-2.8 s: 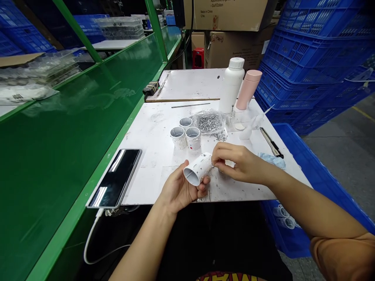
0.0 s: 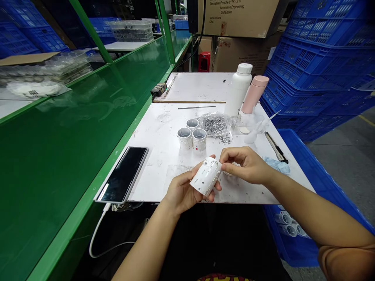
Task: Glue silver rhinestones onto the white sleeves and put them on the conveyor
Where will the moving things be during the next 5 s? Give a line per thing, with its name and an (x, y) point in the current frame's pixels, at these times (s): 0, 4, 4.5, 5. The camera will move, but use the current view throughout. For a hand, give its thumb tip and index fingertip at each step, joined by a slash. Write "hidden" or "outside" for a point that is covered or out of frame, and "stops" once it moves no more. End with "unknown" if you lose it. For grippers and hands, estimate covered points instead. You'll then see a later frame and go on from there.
white plastic sleeve: (185, 139) (185, 139) (182, 142) (183, 159)
translucent glue squeeze bottle with long nozzle: (253, 135) (253, 135) (261, 124) (303, 120)
right hand: (220, 168)/(223, 170) (249, 123)/(249, 117) (253, 124)/(249, 119) (299, 114)/(270, 119)

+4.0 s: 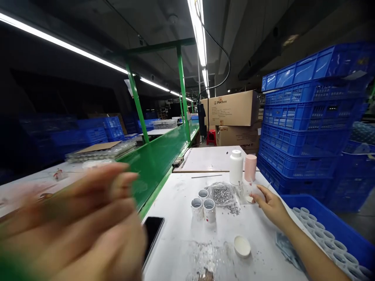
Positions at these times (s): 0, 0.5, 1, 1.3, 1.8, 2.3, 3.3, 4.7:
white plastic sleeve: (197, 209) (200, 211) (201, 228) (227, 245) (226, 247) (225, 247) stops
translucent glue squeeze bottle with long nozzle: (256, 193) (259, 195) (274, 196) (262, 215) (258, 226) (255, 225) (260, 226) (254, 225)
right hand: (252, 193)/(253, 187) (253, 195)/(252, 190) (272, 192)/(260, 193) (258, 209)/(247, 211) (252, 222)/(243, 221) (249, 223)/(240, 220) (256, 221)/(246, 219) (248, 224)/(240, 220)

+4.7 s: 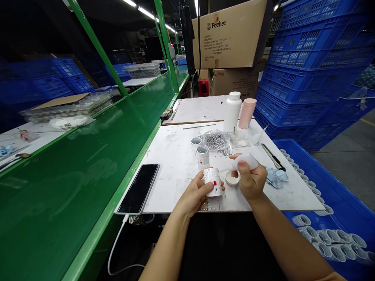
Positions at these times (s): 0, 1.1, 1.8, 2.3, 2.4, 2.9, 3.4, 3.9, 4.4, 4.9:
white plastic sleeve: (212, 182) (211, 180) (212, 182) (212, 182) (211, 182) (210, 180) (210, 183) (210, 182) (209, 182) (206, 176)
translucent glue squeeze bottle with long nozzle: (245, 162) (257, 160) (248, 164) (246, 164) (253, 163) (259, 160) (250, 163) (245, 164) (263, 157) (257, 141)
left hand: (215, 183)/(215, 170) (211, 181)/(211, 168) (212, 186)/(214, 169) (212, 186)/(214, 170) (212, 185)/(214, 170) (208, 182)/(210, 169) (210, 182)/(214, 175) (210, 182)/(215, 176) (209, 181)/(213, 175) (209, 179)/(205, 166)
right hand: (239, 162)/(230, 160) (256, 156)/(242, 156) (242, 161)/(231, 161) (241, 161)/(232, 160) (248, 160)/(236, 159) (259, 156)/(244, 155) (243, 161)/(233, 160) (237, 163)/(228, 160) (255, 155)/(248, 150) (255, 148)/(254, 143)

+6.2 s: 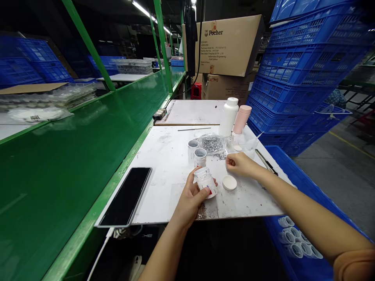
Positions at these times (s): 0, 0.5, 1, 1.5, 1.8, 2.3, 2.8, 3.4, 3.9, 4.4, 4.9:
left hand: (211, 187)/(201, 168) (212, 186)/(201, 168) (213, 186)/(201, 168) (213, 186)/(201, 168) (208, 183)/(204, 169) (210, 185)/(197, 165) (218, 197)/(201, 173) (216, 197)/(202, 175) stops
right hand: (230, 166)/(229, 168) (234, 168)/(233, 171) (232, 176)/(232, 179) (232, 180)/(231, 184) (232, 176)/(233, 179) (237, 166)/(238, 168) (215, 184)/(215, 187) (214, 185)/(217, 187) stops

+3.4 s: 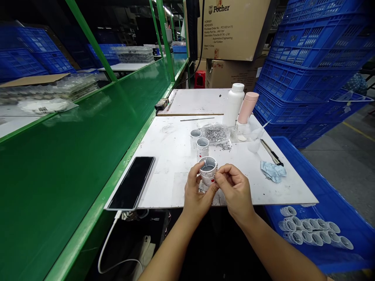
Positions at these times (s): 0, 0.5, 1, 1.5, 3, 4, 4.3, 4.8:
left hand: (218, 185)/(204, 164) (216, 184)/(206, 165) (216, 184)/(204, 164) (216, 183)/(204, 164) (213, 178)/(196, 159) (214, 175)/(196, 156) stops
right hand: (216, 173)/(218, 175) (217, 172)/(222, 176) (216, 172)/(222, 176) (215, 173)/(220, 176) (225, 151)/(224, 155) (238, 157)/(236, 160) (235, 164)/(234, 167) (233, 169)/(233, 172)

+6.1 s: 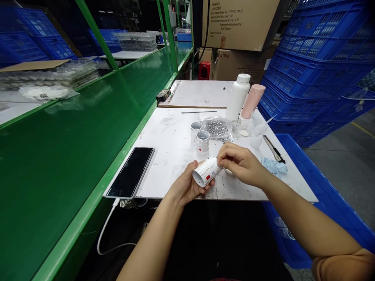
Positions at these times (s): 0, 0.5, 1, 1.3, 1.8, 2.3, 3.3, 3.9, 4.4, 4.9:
white plastic sleeve: (207, 172) (208, 172) (210, 172) (212, 172) (213, 173) (214, 174) (212, 171) (213, 173) (212, 171) (209, 169)
left hand: (197, 159)/(213, 166) (199, 158)/(216, 162) (205, 162)/(216, 159) (208, 163)/(217, 160) (209, 166)/(217, 158) (213, 170)/(216, 159) (206, 164)/(219, 159) (210, 167)/(217, 157) (209, 169)/(215, 155) (213, 170)/(209, 154)
right hand: (221, 162)/(219, 167) (222, 163)/(220, 167) (223, 165)/(224, 164) (224, 165)/(225, 166) (226, 165)/(227, 167) (227, 167)/(229, 168) (226, 163)/(226, 165) (226, 164)/(227, 165) (223, 163)/(224, 166) (225, 140)/(223, 143)

